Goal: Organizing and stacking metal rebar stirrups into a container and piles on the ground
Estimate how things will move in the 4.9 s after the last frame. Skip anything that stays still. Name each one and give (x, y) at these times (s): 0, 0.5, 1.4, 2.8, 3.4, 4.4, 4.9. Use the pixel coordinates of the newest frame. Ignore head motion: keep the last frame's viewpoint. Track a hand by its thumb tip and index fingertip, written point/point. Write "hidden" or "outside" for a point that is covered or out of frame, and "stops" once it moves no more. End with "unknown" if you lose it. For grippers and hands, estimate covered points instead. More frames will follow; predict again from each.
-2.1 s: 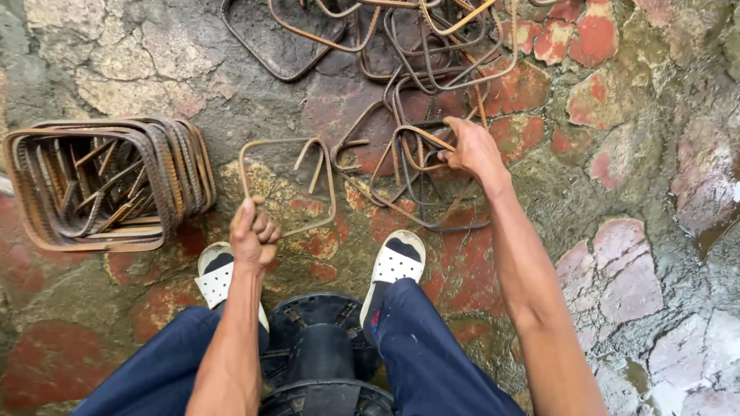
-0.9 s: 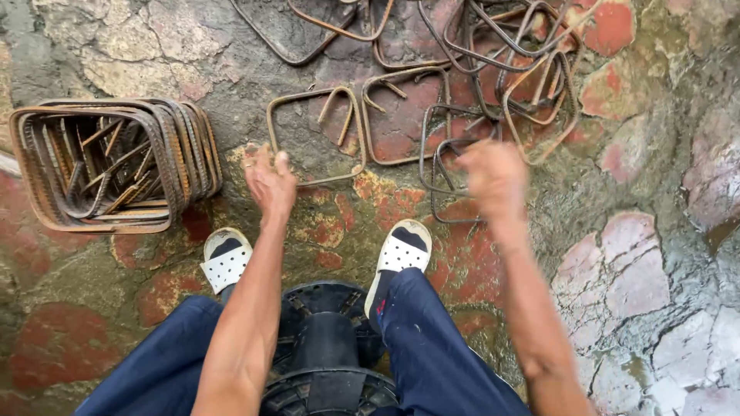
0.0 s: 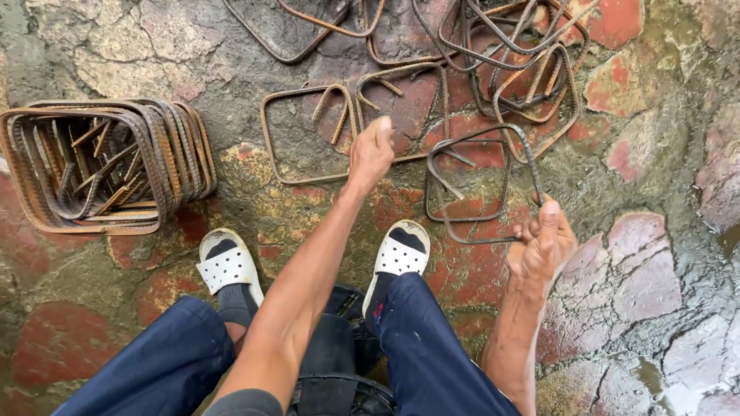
dark square rebar stirrup: (486, 185) (382, 169) (296, 140) (299, 142) (299, 142) hidden hidden
brown square rebar stirrup: (402, 113) (402, 113) (402, 113) (396, 118) (462, 111) (294, 141) (299, 138)
left hand: (393, 132)/(396, 138) (334, 180)/(331, 177) (266, 167)/(265, 167) (264, 168)/(256, 158) (250, 165)/(242, 162) (256, 150)/(249, 135) (265, 148)/(255, 134)
right hand: (551, 204)/(541, 195) (457, 123)/(428, 119) (339, 160)/(346, 150) (360, 163)/(370, 152) (529, 146)/(520, 139) (338, 174)/(345, 161) (344, 169)/(350, 156)

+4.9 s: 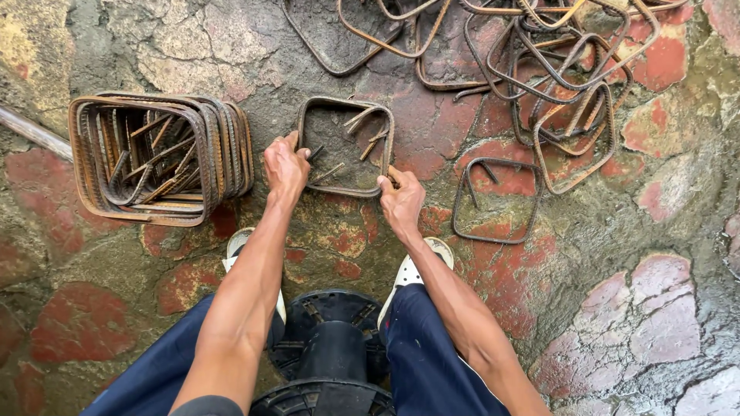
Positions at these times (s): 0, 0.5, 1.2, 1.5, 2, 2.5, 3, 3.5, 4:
dark square rebar stirrup: (497, 200) (497, 200) (500, 210) (436, 211) (350, 158) (342, 147) (344, 148) stops
left hand: (307, 152)/(299, 137) (304, 154)/(296, 139) (299, 153)/(287, 143) (388, 222)/(381, 208) (314, 188)/(312, 183) (302, 173)/(297, 167) (306, 173)/(294, 162) (302, 170)/(293, 157) (277, 167)/(274, 155)
right hand: (381, 181)/(389, 168) (382, 173)/(389, 161) (458, 206)/(473, 196) (399, 259)/(397, 238) (404, 185)/(404, 166) (382, 169)/(389, 157) (382, 175)/(391, 162) (531, 103)/(558, 84) unknown

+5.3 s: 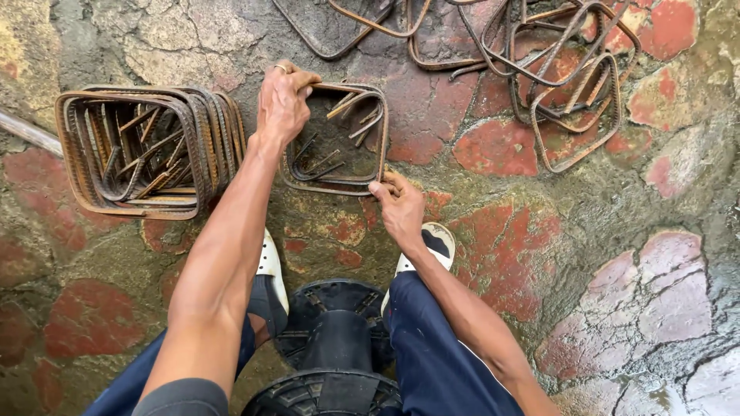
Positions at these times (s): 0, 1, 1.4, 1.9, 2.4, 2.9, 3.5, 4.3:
dark square rebar stirrup: hidden hidden hidden (556, 73) (545, 180) (512, 180) (327, 136) (328, 142)
left hand: (305, 82)/(317, 79) (305, 92)/(323, 80) (299, 90)/(307, 71) (313, 88)/(315, 72) (446, 163)/(446, 144) (435, 182)/(438, 159) (291, 179)/(275, 168) (292, 180)/(288, 180)
right hand: (372, 184)/(378, 174) (377, 174)/(386, 163) (513, 93)/(535, 70) (560, 80)/(571, 79) (605, 218)/(601, 206) (593, 224)/(593, 210) (378, 108)/(379, 84) (414, 124)/(423, 109)

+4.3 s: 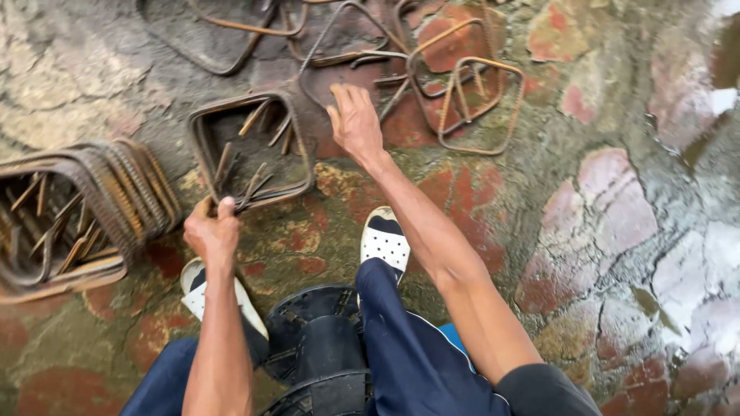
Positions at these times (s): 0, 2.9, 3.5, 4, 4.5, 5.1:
gray square rebar stirrup: (354, 64) (354, 64) (354, 64) (354, 64) (624, 223) (695, 289)
blue plastic bucket: (453, 342) (496, 415) outside outside stops
black plastic cable spool: (324, 352) (337, 397) (348, 379) (353, 371) (379, 357) (380, 354)
left hand: (225, 198)/(223, 200) (364, 351)/(345, 388) (360, 329)/(352, 361) (363, 327)/(355, 354) (412, 342)/(402, 343) outside
right hand: (331, 111)/(334, 94) (559, 411)/(557, 392) unknown

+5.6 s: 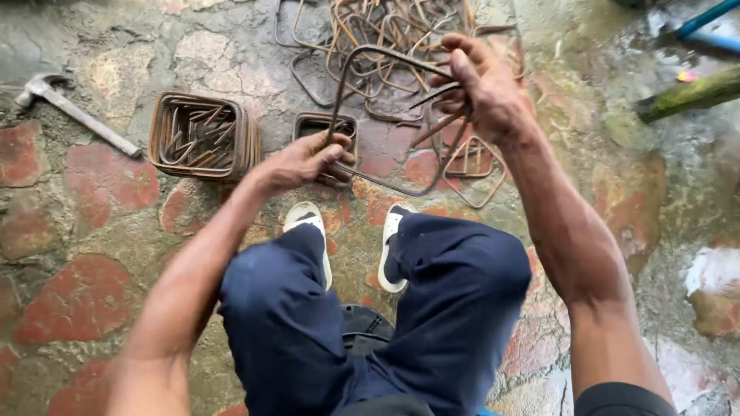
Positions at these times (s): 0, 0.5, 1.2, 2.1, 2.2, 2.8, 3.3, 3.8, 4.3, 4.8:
gray square rebar stirrup: (399, 120) (341, 151) (326, 140) (328, 126) (328, 126) (328, 126) (328, 126) hidden hidden hidden
light rusty square rebar stirrup: (476, 173) (476, 173) (476, 173) (475, 164) (475, 167) (446, 141) (368, 133) (329, 126) (325, 128) (327, 121)
left hand: (339, 151)/(349, 142) (312, 168)/(306, 153) (296, 156)/(290, 142) (285, 143)/(281, 140) (286, 134)/(280, 137) (367, 154)/(367, 134) (331, 144)/(333, 143) (295, 143)/(290, 146) (293, 154)/(286, 151) (296, 152)/(289, 149)
right hand: (446, 62)/(435, 66) (370, 128)/(371, 113) (357, 121)/(358, 112) (441, 162)/(452, 157) (437, 169)/(449, 164) (458, 125)/(457, 120) (411, 117)/(396, 119) (358, 143)/(361, 148) (352, 139)/(359, 138) (353, 134)/(362, 130)

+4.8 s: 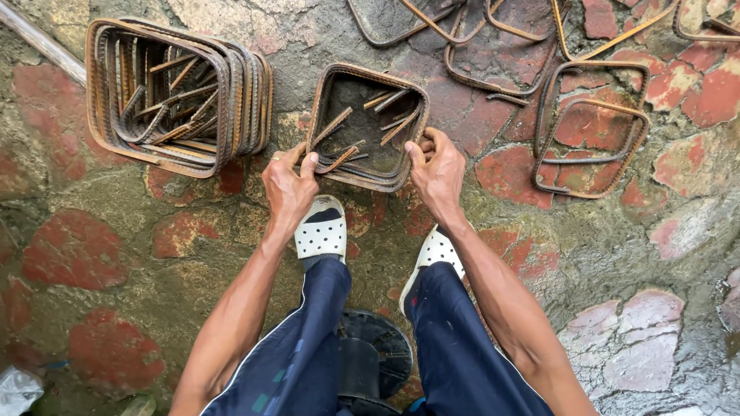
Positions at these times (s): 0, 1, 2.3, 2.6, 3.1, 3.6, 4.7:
rusty square rebar stirrup: (591, 148) (658, 166) (373, 130) (365, 129) stops
gray-brown square rebar stirrup: (592, 111) (592, 111) (592, 111) (592, 111) (592, 111) (588, 114) (442, 196)
left hand: (314, 157)/(306, 146) (314, 153)/(322, 143) (315, 151)/(312, 127) (311, 151)/(304, 125) (310, 150)/(304, 125) (305, 148)/(292, 125) (368, 196)/(373, 170)
right hand: (408, 142)/(424, 131) (660, 202)/(659, 197) (443, 103)/(442, 87) (425, 103)/(427, 90) (518, 106)/(546, 88) (526, 149)/(537, 143) (529, 163)/(511, 145)

